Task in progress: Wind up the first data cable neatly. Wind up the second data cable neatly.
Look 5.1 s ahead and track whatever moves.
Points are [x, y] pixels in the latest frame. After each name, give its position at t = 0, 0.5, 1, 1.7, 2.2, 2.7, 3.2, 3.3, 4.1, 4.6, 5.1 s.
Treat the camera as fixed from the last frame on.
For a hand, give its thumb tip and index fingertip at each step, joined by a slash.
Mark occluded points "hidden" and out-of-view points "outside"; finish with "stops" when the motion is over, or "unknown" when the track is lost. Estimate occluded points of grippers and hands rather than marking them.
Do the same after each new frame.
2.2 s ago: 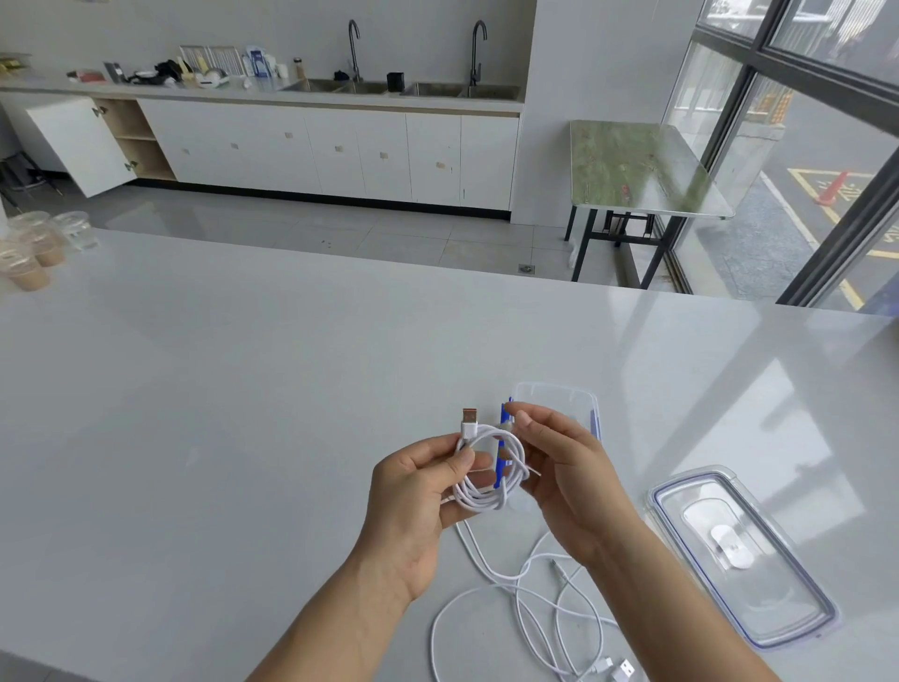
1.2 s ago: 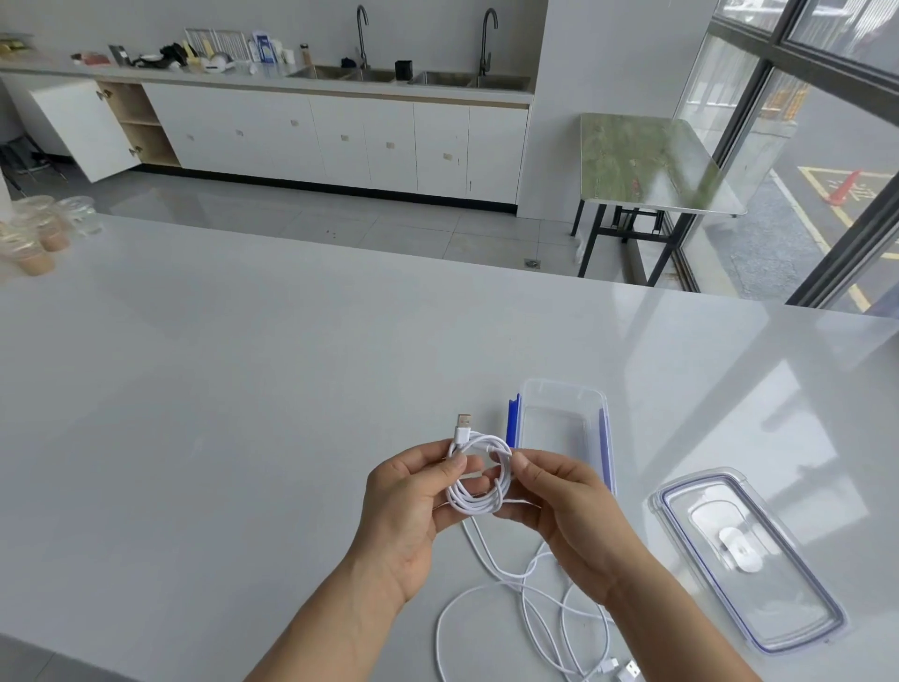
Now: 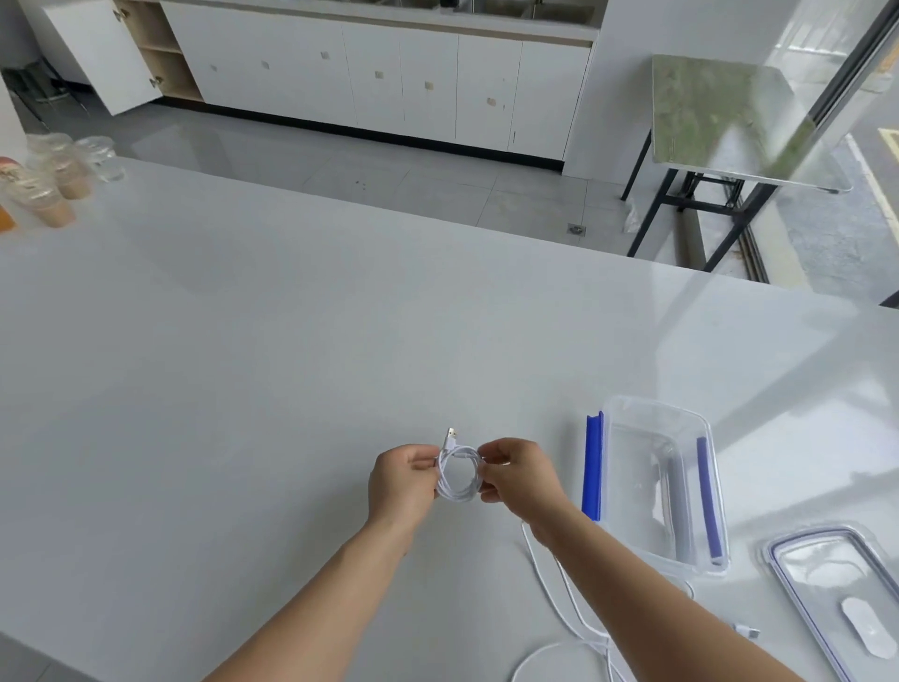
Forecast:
white USB data cable: [555, 650] [555, 650] [555, 650] [555, 650] outside outside outside [734, 657] [690, 572] [688, 592] [669, 526]
left hand: [449, 469]/[450, 457] [425, 463]/[439, 465] [430, 480]/[441, 463] outside outside [786, 622]/[855, 658] [783, 615]/[825, 641] [792, 643]/[815, 680] [718, 538]/[775, 541] [781, 535]/[803, 677] [644, 462]/[755, 510]
right hand: [489, 470]/[478, 463] [481, 465]/[475, 468] [509, 466]/[501, 451] outside outside outside outside [757, 641]/[780, 665] outside [739, 517]/[772, 551] [773, 668]/[747, 646]

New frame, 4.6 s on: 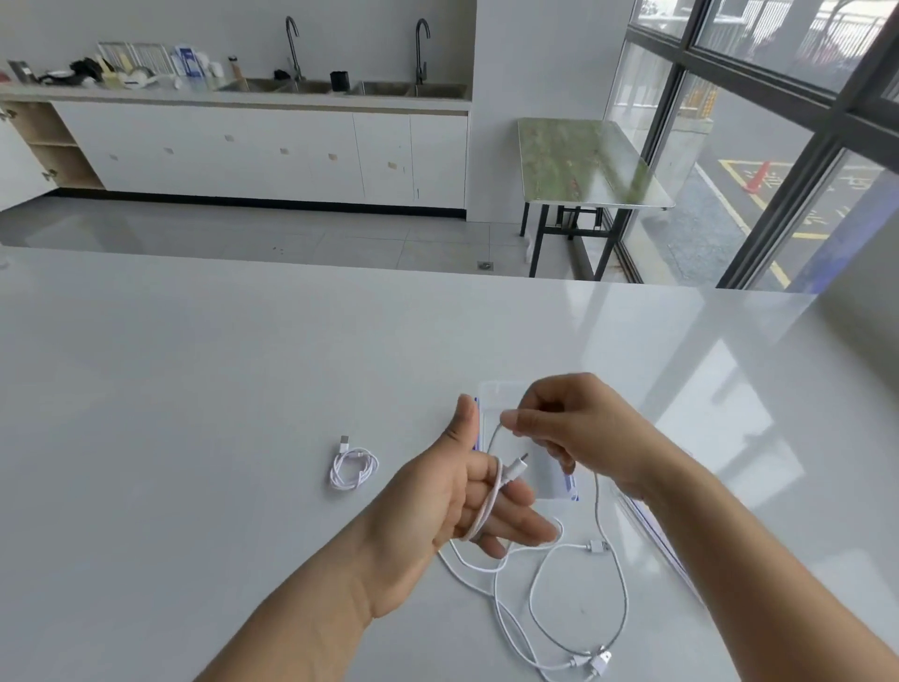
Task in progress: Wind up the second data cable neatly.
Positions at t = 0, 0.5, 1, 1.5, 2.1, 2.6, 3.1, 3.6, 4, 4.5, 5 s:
white USB data cable: [494, 489] [473, 442] [481, 452] [487, 473] [460, 422] [497, 481] [472, 445] [485, 453] [498, 504] [503, 490] [494, 480]
left hand: [470, 395]/[532, 502] [389, 369]/[499, 404] [407, 356]/[527, 410] [481, 406]/[538, 487] [362, 338]/[497, 363] [471, 399]/[555, 493] [432, 377]/[536, 432] [518, 413]/[562, 440] [545, 452]/[580, 507] [519, 423]/[603, 447] [500, 407]/[590, 465]
right hand: [503, 417]/[533, 438] [488, 486]/[476, 478] [496, 512]/[498, 520] [489, 398]/[518, 410] [499, 536]/[496, 544] [523, 442]/[530, 455] [506, 451]/[502, 443] [524, 513]/[510, 521] [510, 448]/[519, 423] [523, 423]/[586, 294] [544, 478]/[523, 429]

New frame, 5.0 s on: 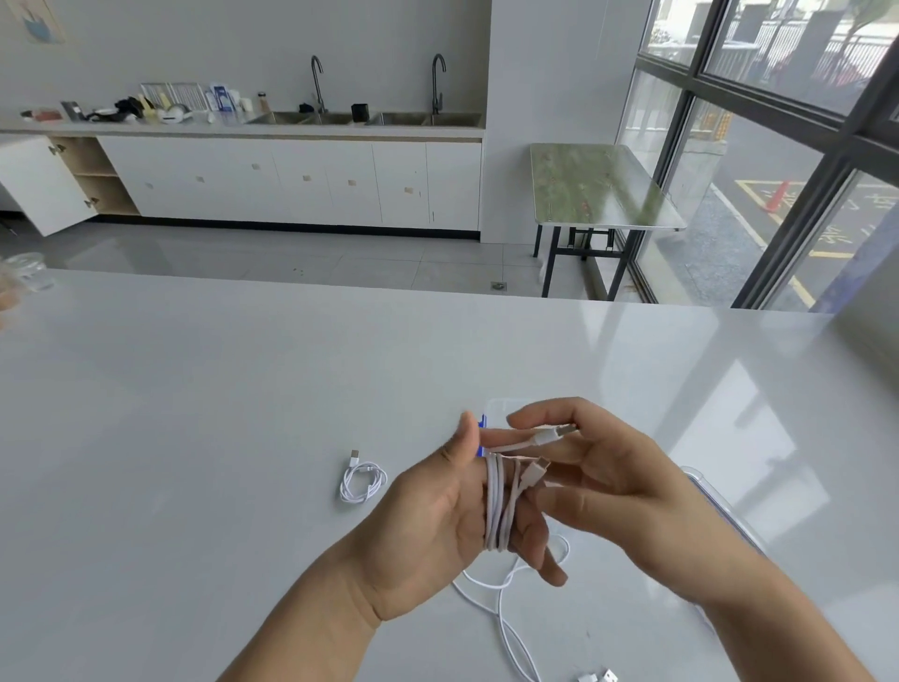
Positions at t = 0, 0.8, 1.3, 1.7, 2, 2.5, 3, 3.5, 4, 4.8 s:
white USB data cable: [503, 498] [505, 508] [503, 500] [511, 493] [529, 476] [520, 472] [522, 472] [497, 443] [521, 468] [527, 493]
left hand: [493, 417]/[580, 474] [518, 544]/[536, 547] [508, 532]/[518, 527] [528, 498]/[559, 499] [528, 452]/[554, 444] [529, 451]/[544, 443] [491, 452]/[501, 460] [470, 436]/[479, 442] [488, 448]/[496, 462] [503, 473]/[506, 487]
right hand: [537, 486]/[516, 438] [554, 450]/[522, 447] [529, 491]/[505, 462] [542, 476]/[522, 463] [552, 451]/[534, 434] [540, 446]/[531, 430] [555, 435]/[546, 423] [604, 442]/[614, 411] [560, 447]/[564, 441] [542, 495]/[562, 497]

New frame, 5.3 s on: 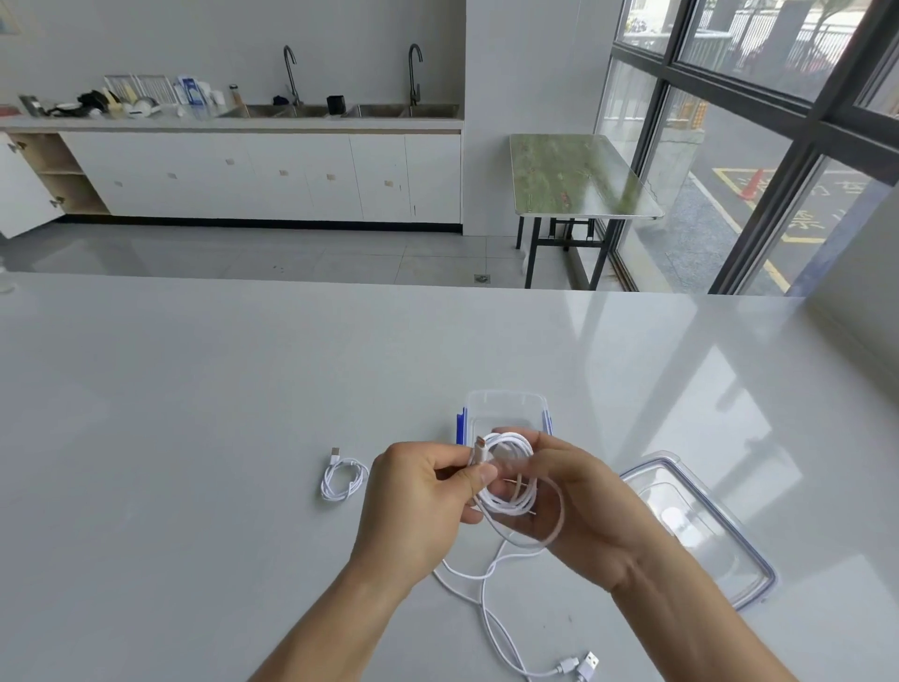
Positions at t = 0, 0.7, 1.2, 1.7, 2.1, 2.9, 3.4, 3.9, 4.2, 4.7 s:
white USB data cable: [508, 478] [504, 473] [521, 488] [519, 496] [523, 514] [525, 530] [521, 505] [498, 507] [490, 509] [473, 490]
left hand: [484, 463]/[492, 474] [476, 464]/[484, 472] [505, 482]/[509, 495] [490, 490]/[497, 498] [497, 492]/[501, 508] [503, 496]/[506, 519] [508, 493]/[505, 518] [489, 485]/[494, 494] [478, 484]/[486, 488] [460, 473]/[472, 488]
right hand: [505, 470]/[482, 452] [594, 439]/[598, 422] [524, 465]/[515, 432] [576, 428]/[586, 416] [538, 475]/[527, 469] [525, 507]/[509, 504] [525, 480]/[539, 471] [500, 492]/[500, 466] [513, 478]/[488, 473] [489, 460]/[478, 451]

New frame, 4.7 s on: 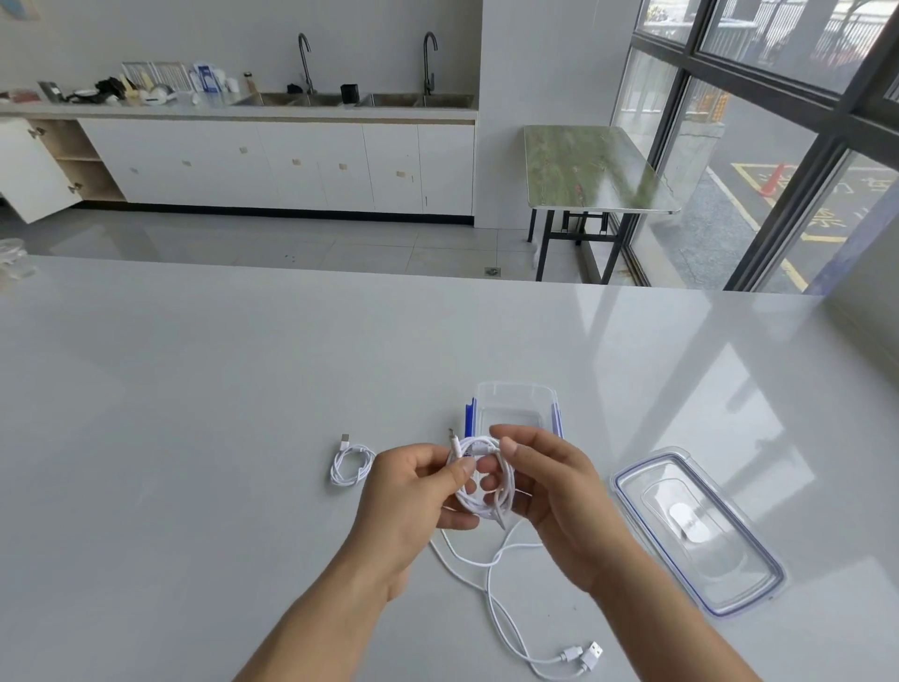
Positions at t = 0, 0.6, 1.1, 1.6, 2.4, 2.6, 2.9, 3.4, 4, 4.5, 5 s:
white USB data cable: [483, 477] [479, 465] [480, 469] [487, 479] [509, 494] [510, 491] [506, 489] [493, 491] [447, 489] [366, 506] [315, 511]
left hand: [471, 460]/[483, 475] [464, 451]/[473, 471] [461, 455]/[468, 479] [466, 465]/[471, 494] [502, 475]/[500, 502] [501, 477]/[508, 498] [497, 470]/[508, 482] [485, 471]/[497, 471] [441, 469]/[447, 476] [356, 512]/[360, 489] [303, 529]/[310, 505]
right hand: [500, 448]/[489, 439] [489, 486]/[492, 449] [543, 451]/[517, 448] [577, 452]/[582, 429] [524, 469]/[533, 442] [520, 469]/[505, 440] [507, 471]/[506, 417] [494, 484]/[498, 424] [483, 468]/[462, 465] [405, 497]/[396, 495] [353, 509]/[356, 520]

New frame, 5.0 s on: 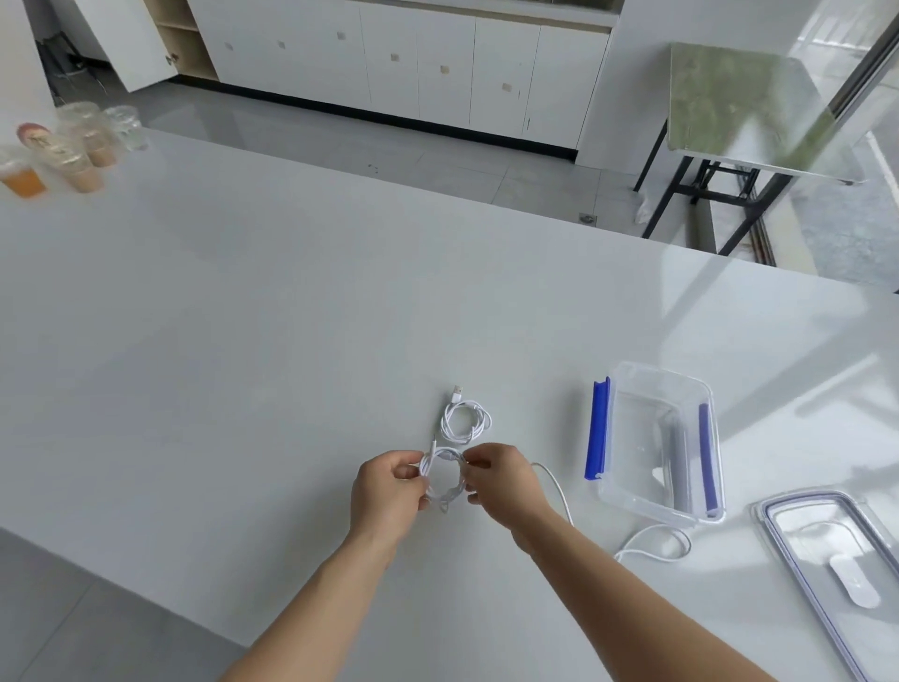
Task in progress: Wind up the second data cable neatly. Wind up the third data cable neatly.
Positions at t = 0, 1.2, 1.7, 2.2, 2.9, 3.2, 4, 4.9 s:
white USB data cable: [618, 553] [618, 553] [618, 553] [591, 565] [632, 566] [693, 579] [767, 594] [692, 490]
left hand: [420, 484]/[431, 462] [460, 495]/[477, 476] [614, 586]/[627, 562] [577, 540]/[572, 556] [780, 547]/[828, 566] [731, 468]/[755, 484] [787, 519]/[786, 584] [682, 368]/[790, 431]
right hand: [471, 475]/[470, 485] [578, 510]/[566, 491] [725, 634]/[711, 621] outside outside/[867, 561] [703, 600]/[683, 576] [744, 506]/[775, 552] [730, 572]/[728, 583]

